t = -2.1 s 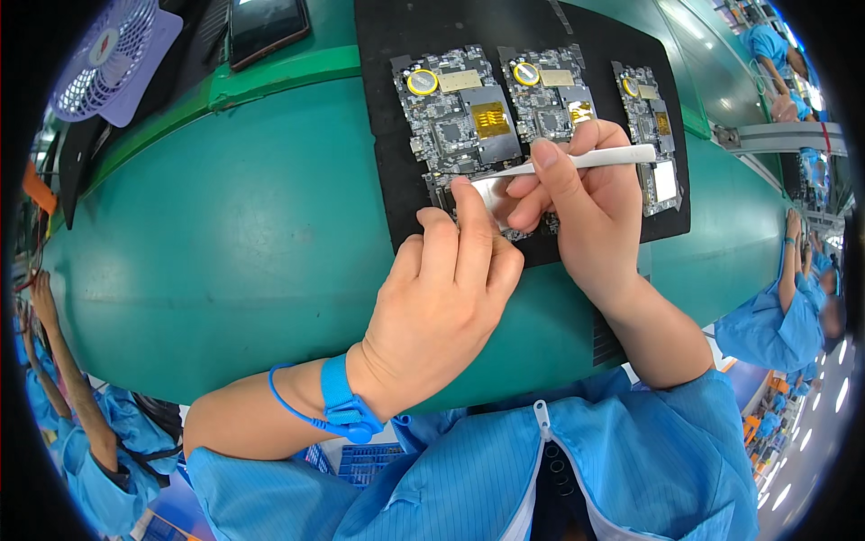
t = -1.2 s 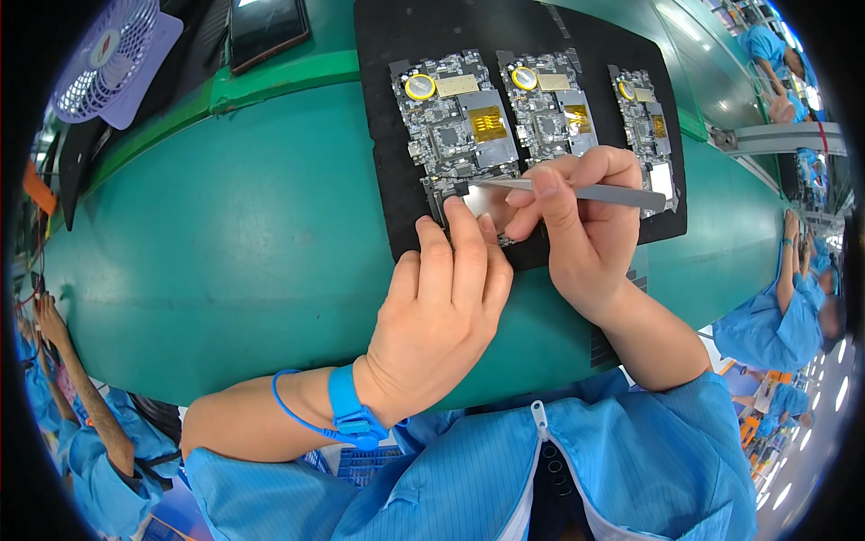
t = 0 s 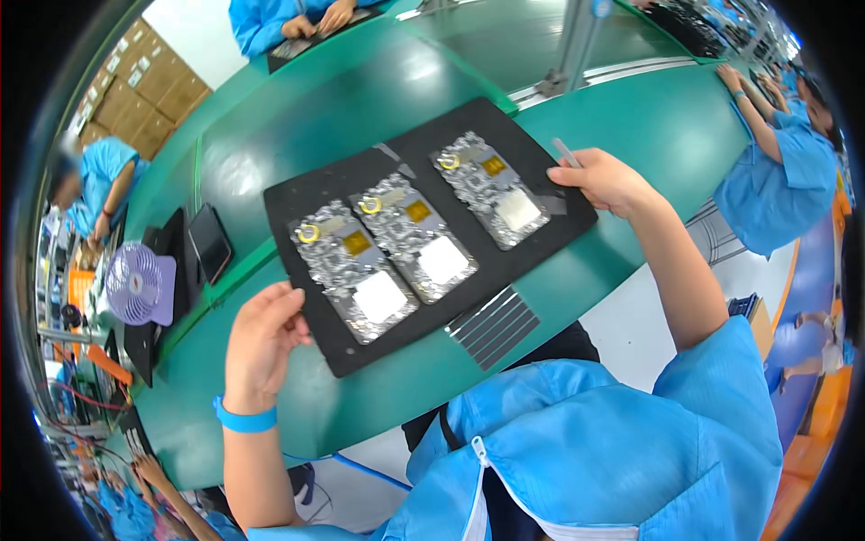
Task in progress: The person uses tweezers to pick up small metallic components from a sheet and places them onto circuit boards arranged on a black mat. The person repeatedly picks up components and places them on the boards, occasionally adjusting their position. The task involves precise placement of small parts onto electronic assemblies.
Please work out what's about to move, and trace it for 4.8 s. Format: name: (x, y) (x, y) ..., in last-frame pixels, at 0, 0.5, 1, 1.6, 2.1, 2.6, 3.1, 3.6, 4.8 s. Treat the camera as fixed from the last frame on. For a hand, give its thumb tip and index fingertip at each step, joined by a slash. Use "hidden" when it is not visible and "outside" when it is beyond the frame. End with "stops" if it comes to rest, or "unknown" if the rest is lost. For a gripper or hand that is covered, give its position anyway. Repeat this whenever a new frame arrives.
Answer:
metal tweezers: (570, 160) (554, 184) (532, 217) (516, 229) (515, 230) (481, 133) (493, 157) (488, 155) (501, 131)
black mat with three circuit boards: (430, 237) (655, 144) (727, 92) (727, 92) (727, 92) (727, 92) (727, 92) hidden hidden
small dark adhesive pad: hidden hidden hidden (476, 277) (475, 277) (437, 162) (453, 183) hidden hidden
left hand: (308, 290)/(312, 295) (541, 203)/(542, 185) (463, 317)/(466, 288) (472, 320)/(470, 288) (470, 320)/(469, 289) (454, 302)/(454, 277) (430, 290)/(434, 272) (426, 284)/(430, 267) (433, 258)/(438, 251)
right hand: (555, 170)/(561, 175) (719, 134)/(726, 138) (518, 201)/(524, 219) (492, 233)/(507, 234) (492, 230)/(504, 229) (470, 123)/(477, 131) (484, 141)/(491, 148) (487, 138)/(486, 144) (514, 121)/(504, 132)

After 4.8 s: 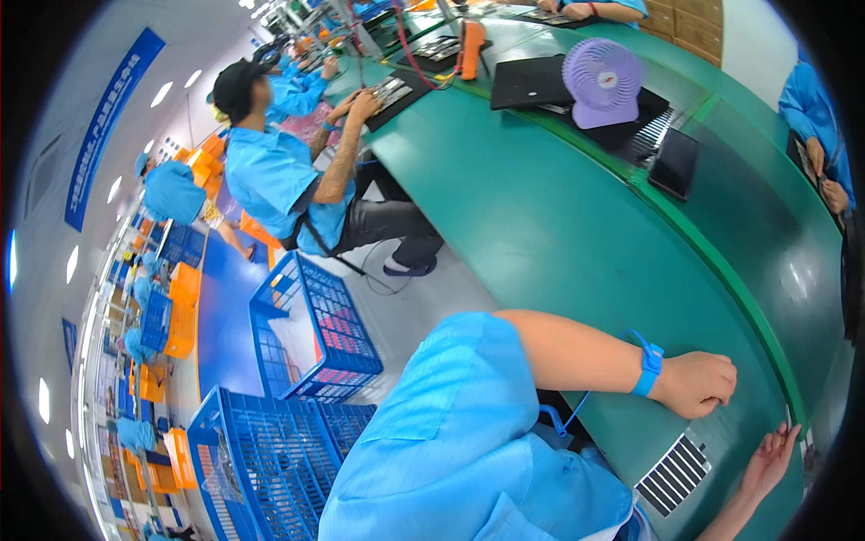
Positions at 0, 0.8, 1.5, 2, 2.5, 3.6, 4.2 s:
metal tweezers: (788, 422) (786, 433) (778, 429) (791, 434) (799, 436) (783, 424) (780, 415)
small dark adhesive pad: hidden (776, 403) (766, 400) (783, 405) (795, 404) (759, 402) (753, 397)
left hand: (710, 403)/(716, 406) (698, 396)/(708, 402) (698, 397)/(707, 402) (702, 392)/(714, 393) (755, 300)/(766, 286) (662, 397)/(677, 391) (714, 432)/(741, 414)
right hand: (794, 431)/(788, 425) (796, 425)/(787, 437) (789, 421)/(781, 433) (802, 428)/(793, 440) (809, 433)/(801, 441) (791, 410)/(785, 422) (785, 401)/(782, 408)

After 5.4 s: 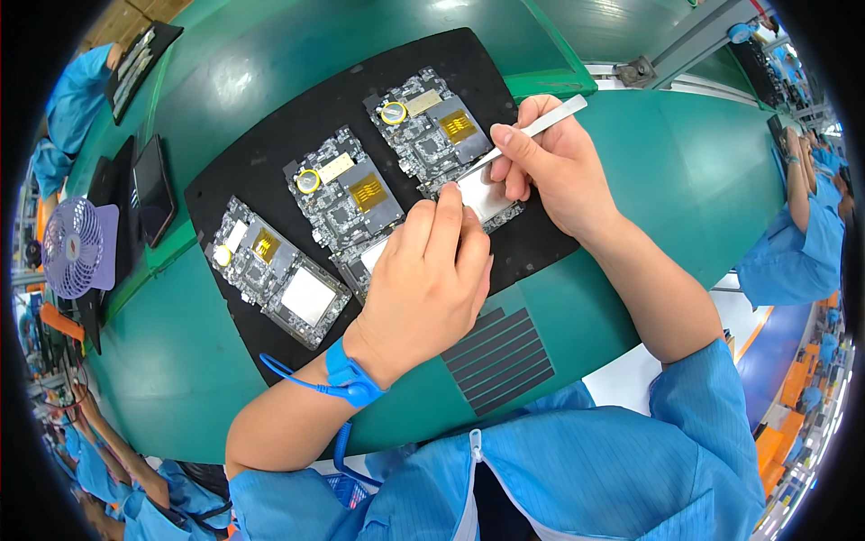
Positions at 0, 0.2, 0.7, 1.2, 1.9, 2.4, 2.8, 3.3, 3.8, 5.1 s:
metal tweezers: (522, 137) (533, 171) (532, 181) (566, 201) (547, 274) (547, 264) (436, 183) (433, 192) (437, 193) (584, 284)
small dark adhesive pad: hidden hidden hidden hidden (474, 310) (466, 299) (370, 248) (368, 251) hidden (365, 250)
left hand: (475, 261)/(470, 217) (473, 262)/(471, 213) (472, 267)/(472, 215) (460, 314)/(470, 279) (457, 359)/(462, 335) (454, 364)/(461, 339) (394, 320)/(379, 288) (397, 319)/(383, 289) (394, 313)/(385, 291) (481, 388)/(496, 337)
right hand: (500, 128)/(517, 129) (492, 170)/(512, 163) (482, 188)/(505, 172) (541, 198)/(565, 184) (524, 276)/(545, 262) (532, 250)/(550, 235) (408, 176)/(430, 169) (404, 183)/(427, 177) (405, 193)/(431, 183) (568, 281)/(585, 274)

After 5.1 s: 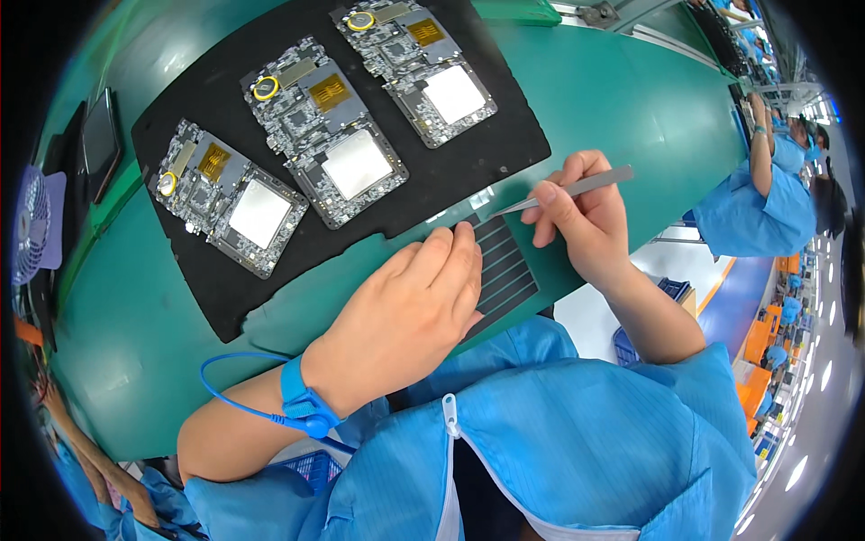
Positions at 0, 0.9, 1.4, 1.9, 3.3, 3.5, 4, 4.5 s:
metal tweezers: (561, 192) (566, 168) (273, 122) (273, 129) (295, 181) (290, 181) (573, 76) (584, 103)
black mat with three circuit boards: (335, 142) (335, 142) (335, 142) (335, 142) (335, 142) (335, 142) (335, 142) (396, 142)
small dark adhesive pad: (474, 219) (483, 196) (249, 208) (251, 210) hidden hidden hidden hidden
left hand: (457, 319)/(470, 254) (462, 313)/(467, 257) (295, 293)/(261, 250) unknown
right hand: (544, 188)/(560, 183) (559, 145)/(574, 141) (245, 129)/(270, 110) (245, 137)/(271, 119) (261, 210)/(273, 187) (263, 211)/(268, 189) (554, 31)/(530, 34) (563, 116)/(560, 113)

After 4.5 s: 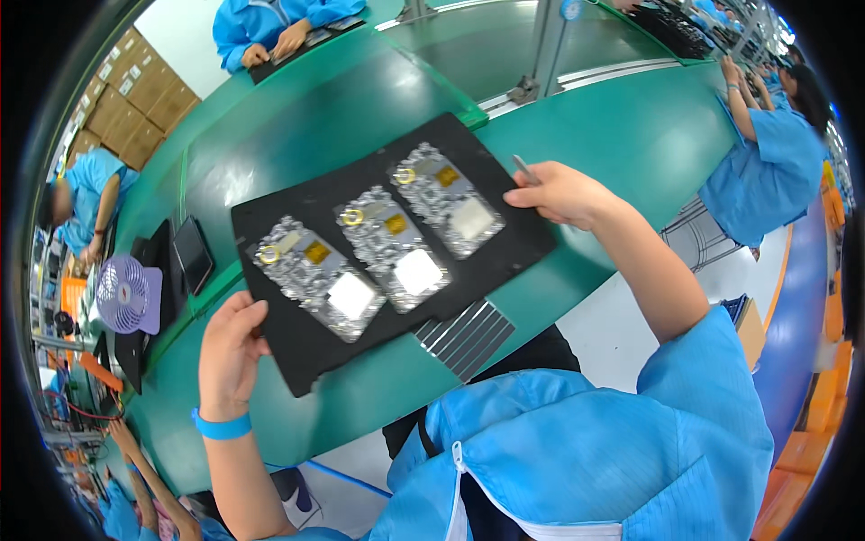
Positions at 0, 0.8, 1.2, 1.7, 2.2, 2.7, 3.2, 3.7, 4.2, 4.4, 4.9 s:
metal tweezers: (530, 176) (669, 109) (490, 242) (487, 245) (485, 243) (513, 168) (621, 146) (616, 117) (443, 164) (441, 170) (443, 176)
black mat with three circuit boards: (392, 250) (643, 137) (643, 137) (643, 137) (643, 137) (643, 137) (656, 130) (672, 110) stops
small dark adhesive pad: hidden hidden (449, 297) (450, 297) (446, 289) (466, 149) (439, 165) (413, 182) (389, 199) (398, 205) (404, 211)
left hand: (267, 298)/(268, 304) (438, 360)/(437, 328) (443, 346)/(444, 307) (446, 347)/(446, 307) (445, 349)/(444, 310) (431, 341)/(441, 314) (425, 339)/(435, 319) (412, 319)/(421, 303) (408, 318)/(412, 288) (425, 334)/(417, 283) (432, 337)/(424, 282)
right hand: (513, 194)/(518, 191) (676, 88)/(660, 99) (474, 237)/(484, 242) (470, 242)/(483, 246) (476, 221)/(484, 221) (507, 180)/(507, 164) (617, 166)/(620, 157) (609, 130)/(607, 114) (448, 149)/(433, 158) (446, 150)/(438, 167) (446, 153)/(441, 172)

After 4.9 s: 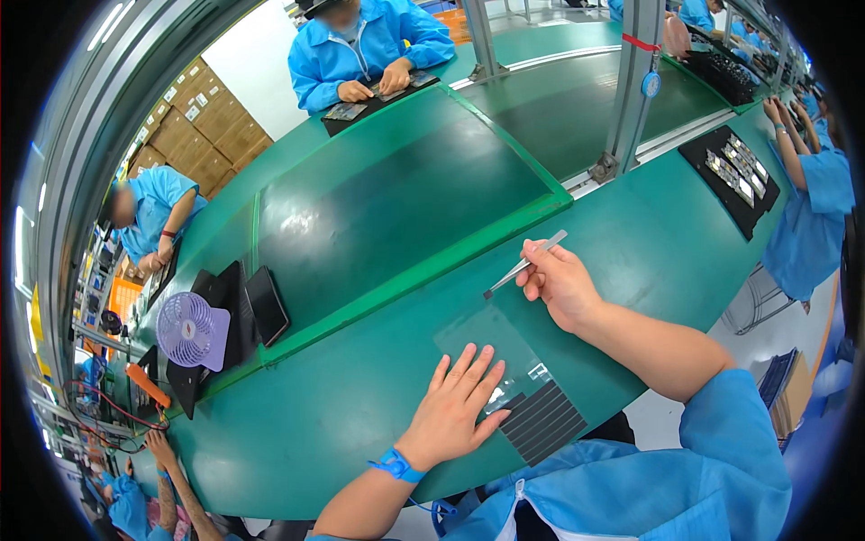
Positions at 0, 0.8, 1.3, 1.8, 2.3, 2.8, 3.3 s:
metal tweezers: (527, 262) (516, 266) stops
small dark adhesive pad: (488, 295) (475, 302) (474, 305) (475, 305) stops
left hand: (503, 414)/(502, 364) (477, 398)/(476, 359) (465, 387)/(459, 350) unknown
right hand: (531, 240)/(524, 256) (514, 247)/(508, 260) (512, 246)/(506, 263) (512, 245)/(509, 264) (505, 253)/(506, 265) stops

